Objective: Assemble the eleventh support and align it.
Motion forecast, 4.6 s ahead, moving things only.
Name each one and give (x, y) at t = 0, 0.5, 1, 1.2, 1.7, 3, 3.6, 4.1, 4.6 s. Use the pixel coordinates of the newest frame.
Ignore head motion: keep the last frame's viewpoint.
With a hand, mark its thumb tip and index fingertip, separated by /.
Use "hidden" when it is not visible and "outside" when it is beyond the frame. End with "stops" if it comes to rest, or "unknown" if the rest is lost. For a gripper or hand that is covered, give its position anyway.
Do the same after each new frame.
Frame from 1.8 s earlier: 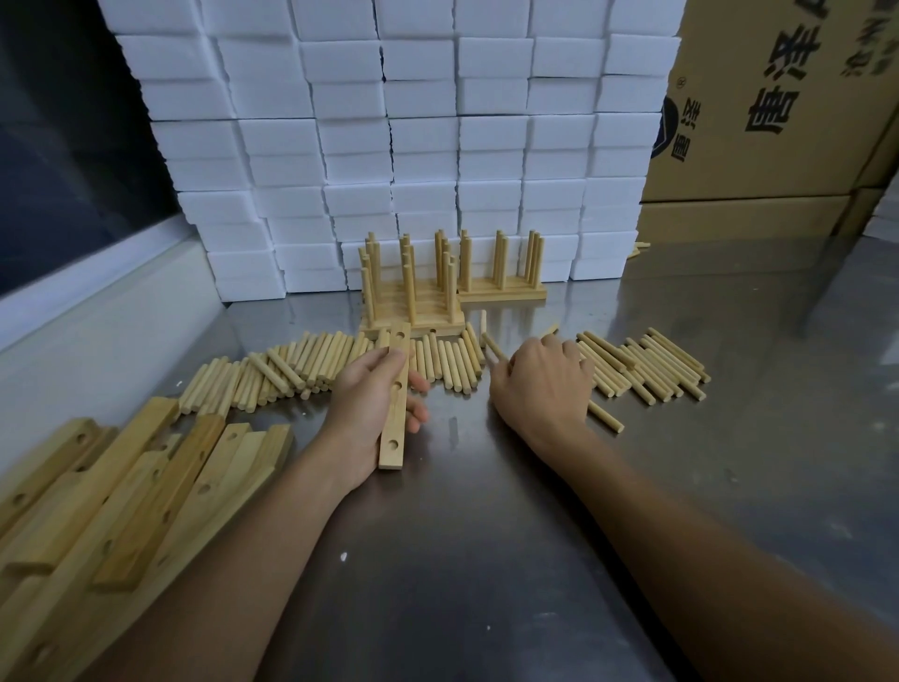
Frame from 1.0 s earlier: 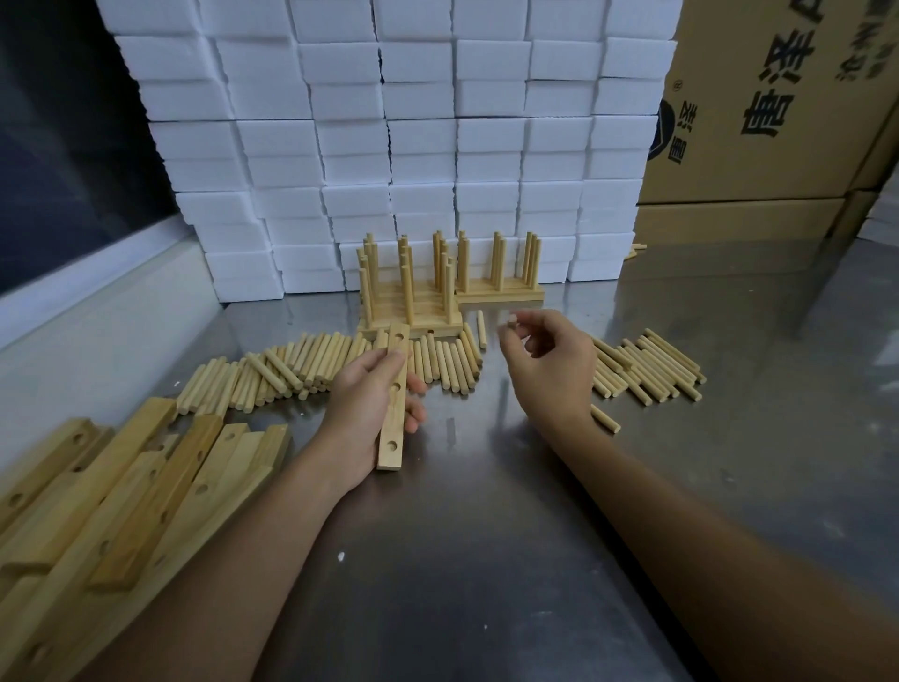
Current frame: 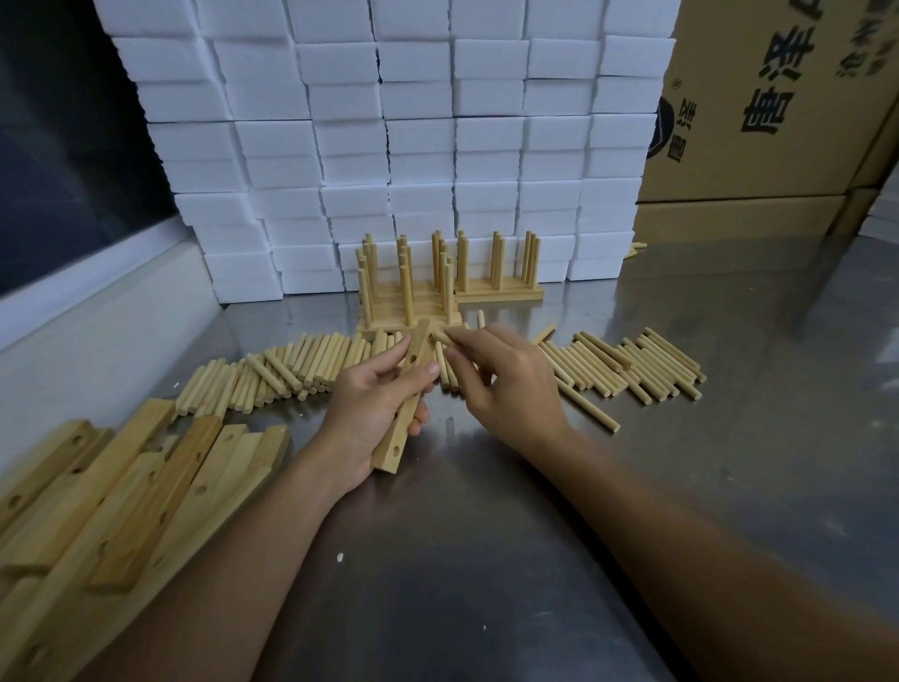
wooden base bar with holes: (405, 397) (406, 399) (411, 402) (411, 404) (411, 402) (418, 402) (417, 403) (377, 394) (376, 392)
wooden dowel: (451, 343) (453, 349) (456, 352) (455, 354) (454, 361) (460, 359) (455, 354) (404, 309) (393, 304)
left hand: (440, 369)/(419, 329) (447, 377)/(426, 331) (434, 388)/(427, 333) (432, 391)/(427, 331) (426, 398)/(429, 335) (437, 395)/(442, 332) (439, 381)/(424, 337) (385, 357)/(398, 357) (383, 354)/(397, 361)
right hand: (456, 348)/(453, 331) (457, 352)/(454, 334) (460, 353)/(457, 349) (461, 354)/(459, 357) (458, 360)/(469, 383) (466, 355)/(478, 378) (462, 348)/(464, 351) (480, 349)/(479, 355) (452, 359)/(465, 371)

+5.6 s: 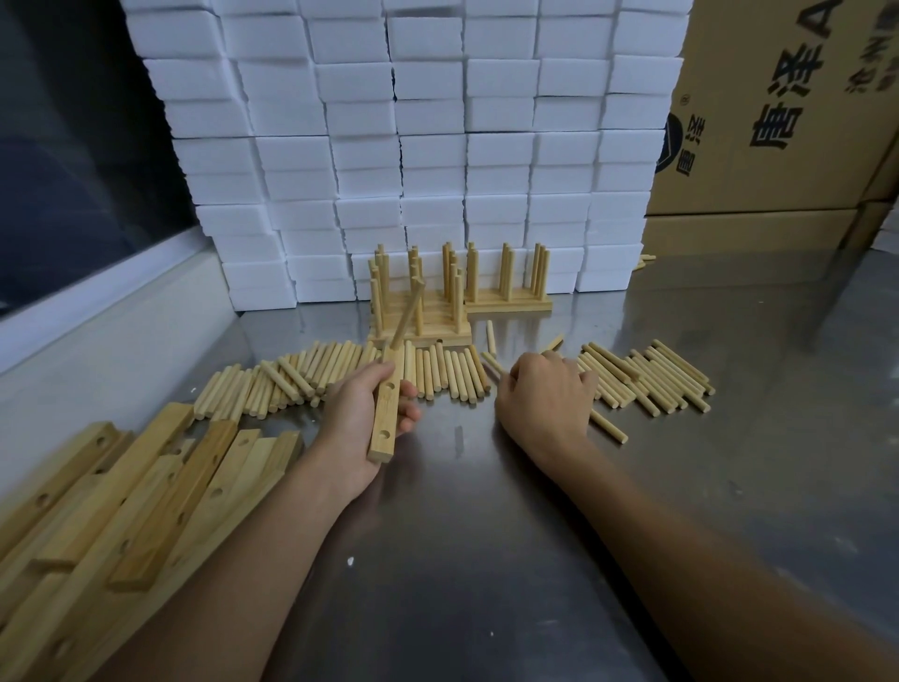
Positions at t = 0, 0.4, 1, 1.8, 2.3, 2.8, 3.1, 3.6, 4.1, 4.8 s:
wooden base bar with holes: (386, 402) (386, 402) (385, 403) (384, 387) (388, 386) (403, 384) (406, 385) (408, 386) stops
wooden dowel: (406, 316) (403, 313) (393, 313) (385, 303) (395, 302) (422, 300) (429, 301) (435, 303) (449, 300) (447, 298)
wooden dowel: (494, 367) (499, 334) (502, 340) (520, 343) (503, 331) (467, 351) (456, 358) (431, 345) (427, 342) (423, 339)
left hand: (394, 363)/(406, 370) (393, 362)/(408, 370) (389, 361)/(409, 366) (391, 369)/(394, 352) (401, 385)/(408, 365) (416, 380)/(430, 372) (419, 382)/(436, 375) (422, 385)/(435, 380) (421, 388)/(437, 387) (418, 388)/(431, 387)
right hand: (514, 370)/(518, 386) (513, 368)/(505, 340) (488, 329)/(515, 364) (506, 339)/(505, 329) (495, 336)/(500, 308) (487, 326)/(456, 350) (467, 334)/(455, 362) (419, 332)/(425, 345) (413, 332)/(433, 351) (421, 328)/(426, 346)

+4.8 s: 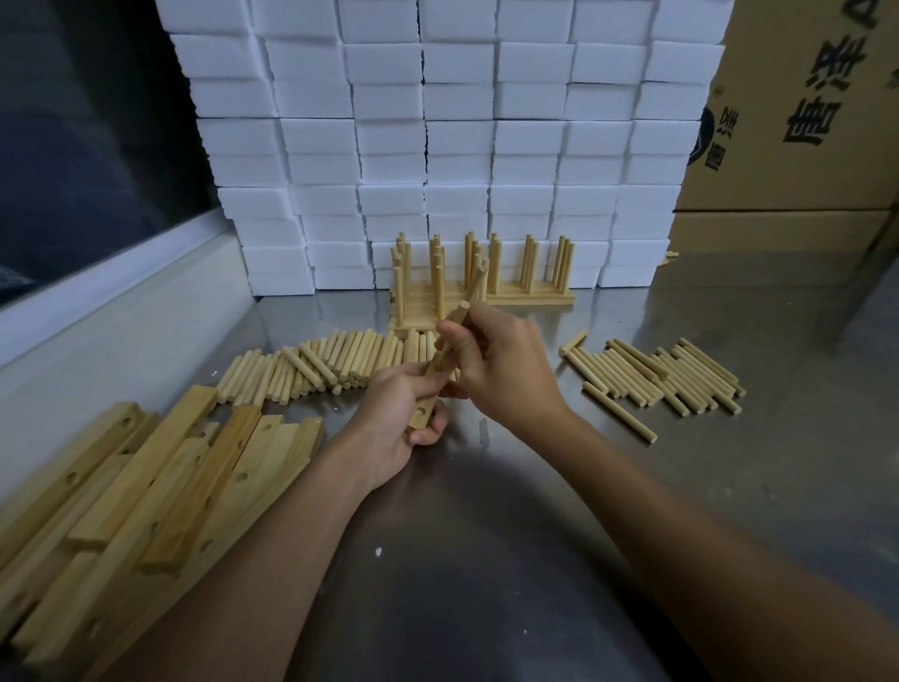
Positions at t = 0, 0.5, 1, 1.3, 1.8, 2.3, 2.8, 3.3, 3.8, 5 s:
wooden base bar with holes: (433, 382) (431, 383) (415, 390) (417, 392) (417, 394) (415, 395) (408, 388) (408, 385) (411, 385) (402, 385)
wooden dowel: (476, 288) (476, 292) (451, 291) (442, 296) (434, 296) (442, 288) (421, 292) (417, 289) (422, 292) (406, 282)
wooden dowel: (452, 329) (457, 336) (444, 335) (437, 338) (431, 338) (432, 332) (418, 334) (419, 332) (423, 336) (405, 332)
wooden dowel: (518, 328) (518, 328) (518, 328) (518, 328) (518, 328) (518, 328) (510, 328) (505, 327) (520, 299) (486, 352)
left hand: (443, 379)/(457, 378) (437, 362)/(461, 374) (423, 336)/(453, 358) (414, 338)/(450, 364) (412, 339)/(442, 371) (420, 350)/(440, 375) (397, 342)/(430, 372) (393, 340)/(429, 368) (395, 337)/(432, 368) (386, 341)/(429, 364)
right hand: (450, 318)/(455, 336) (454, 323)/(454, 340) (436, 326)/(433, 325) (438, 326)/(428, 342) (432, 323)/(422, 347) (429, 327)/(420, 344) (507, 309)/(502, 346) (513, 313)/(517, 322) (522, 310)/(528, 312) (473, 343)/(466, 340)

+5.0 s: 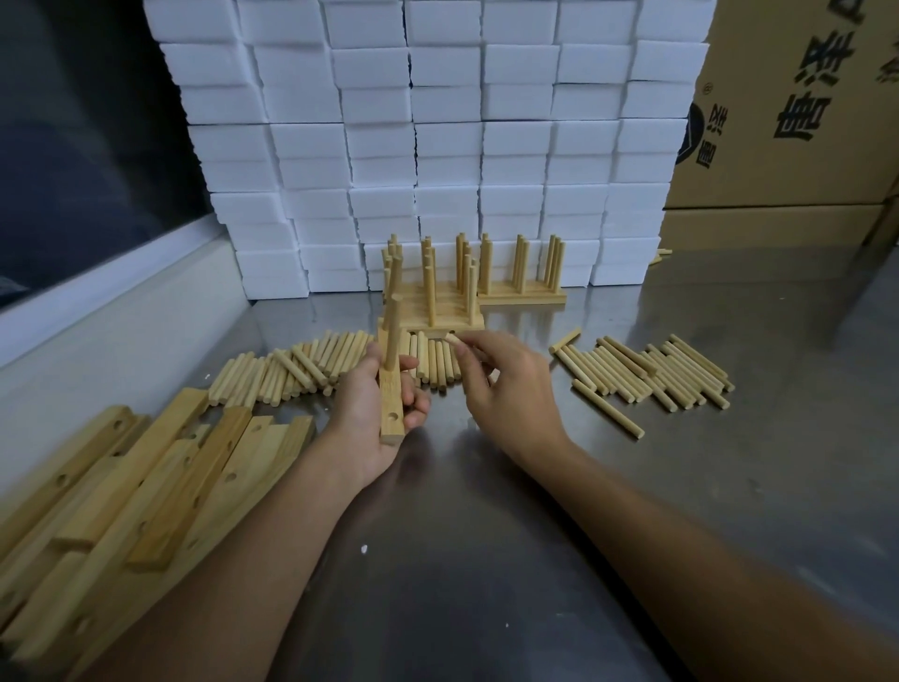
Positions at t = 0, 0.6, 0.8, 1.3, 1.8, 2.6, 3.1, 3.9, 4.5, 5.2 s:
wooden base bar with holes: (391, 385) (388, 385) (389, 384) (388, 382) (386, 384) (383, 386) (382, 386) (378, 377) (394, 369) (427, 366)
wooden dowel: (393, 283) (389, 280) (388, 280) (387, 278) (387, 281) (387, 288) (385, 285) (360, 295) (344, 308) (375, 312)
wooden dowel: (393, 332) (388, 330) (389, 331) (386, 329) (386, 332) (389, 336) (385, 336) (377, 332) (401, 322) (432, 315)
wooden dowel: (471, 350) (496, 325) (491, 330) (477, 350) (424, 380) (392, 373) (389, 366) (402, 369) (459, 329) (487, 319)
left hand: (375, 342)/(417, 364) (373, 342)/(414, 364) (372, 342)/(414, 364) (372, 342)/(412, 364) (373, 342)/(408, 364) (372, 344)/(416, 369) (376, 350)/(420, 372) (351, 342)/(402, 361) (359, 347)/(399, 354) (392, 360)/(391, 344)
right hand: (459, 342)/(453, 340) (473, 358)/(491, 298) (463, 366)/(487, 297) (484, 326)/(462, 352) (427, 349)/(412, 388) (381, 371)/(408, 402) (372, 375)/(387, 388) (378, 382)/(404, 399) (445, 358)/(449, 361) (458, 361)/(458, 352)

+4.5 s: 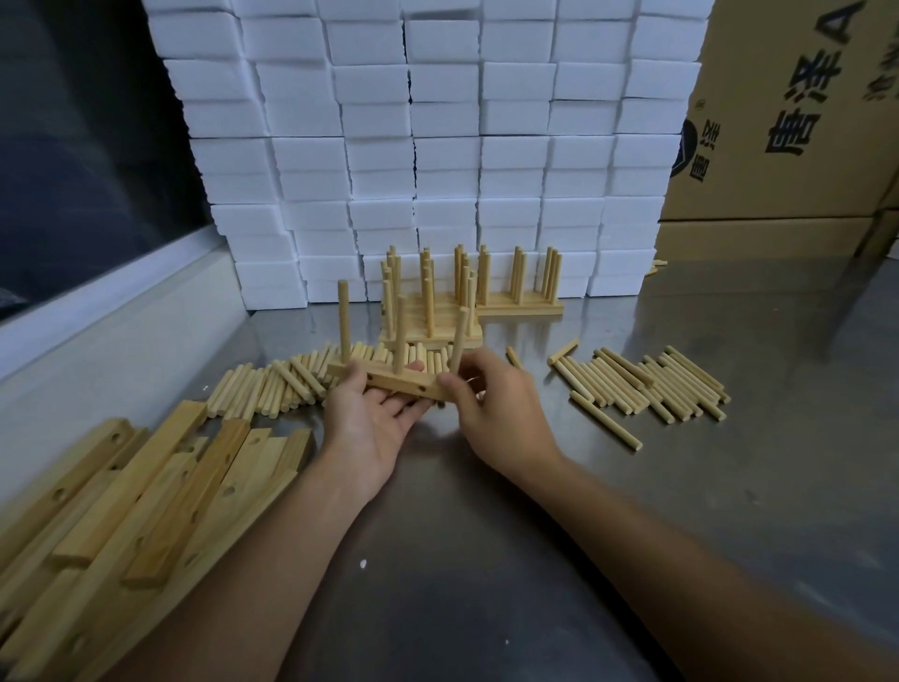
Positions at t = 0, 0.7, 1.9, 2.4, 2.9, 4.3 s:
wooden base bar with holes: (393, 381) (426, 378) (547, 322) (522, 318) stops
wooden dowel: (344, 321) (375, 324) (511, 277) (490, 285) (486, 281) (483, 284)
wooden dowel: (400, 335) (431, 327) (556, 286) (528, 287) (522, 281) (519, 284)
wooden dowel: (458, 342) (486, 332) (606, 288) (568, 287) (557, 279) (556, 283)
left hand: (358, 359)/(398, 365) (391, 371)/(390, 355) (415, 367)/(419, 368) (416, 368)/(427, 369) (415, 366)/(429, 367) (435, 386)/(425, 398)
right hand: (444, 370)/(448, 373) (457, 373)/(457, 364) (575, 329)/(584, 321) (548, 318)/(553, 306) (538, 313)/(553, 314) (499, 361)/(496, 361)

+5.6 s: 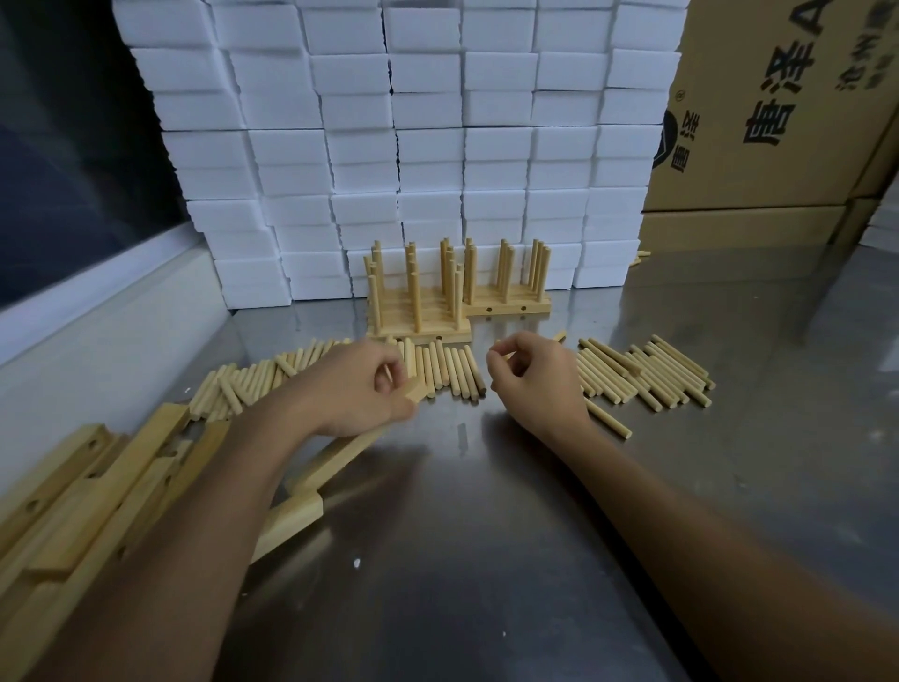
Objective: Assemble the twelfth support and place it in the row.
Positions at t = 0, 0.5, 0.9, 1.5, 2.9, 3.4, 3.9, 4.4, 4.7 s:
wooden base bar with holes: (351, 443) (417, 363) (424, 398) (417, 403) (427, 404) (435, 404) (438, 401) (430, 409) (434, 419)
wooden dowel: (476, 368) (476, 368) (476, 368) (477, 362) (473, 351) (474, 358) (476, 361) (495, 349) (470, 334)
left hand: (418, 405)/(407, 394) (442, 318)/(459, 305) (437, 357)/(456, 342) (425, 376)/(437, 365) (452, 384)/(443, 342) (458, 395)/(449, 341) (456, 395)/(451, 334) (443, 383)/(456, 369) (437, 365)/(458, 381)
right hand: (490, 352)/(490, 351) (491, 352)/(490, 350) (491, 351)/(490, 349) (481, 367)/(481, 371) (467, 350)/(470, 353) (470, 355)/(475, 368) (468, 359)/(483, 375) (467, 349)/(482, 342) (458, 342)/(455, 335)

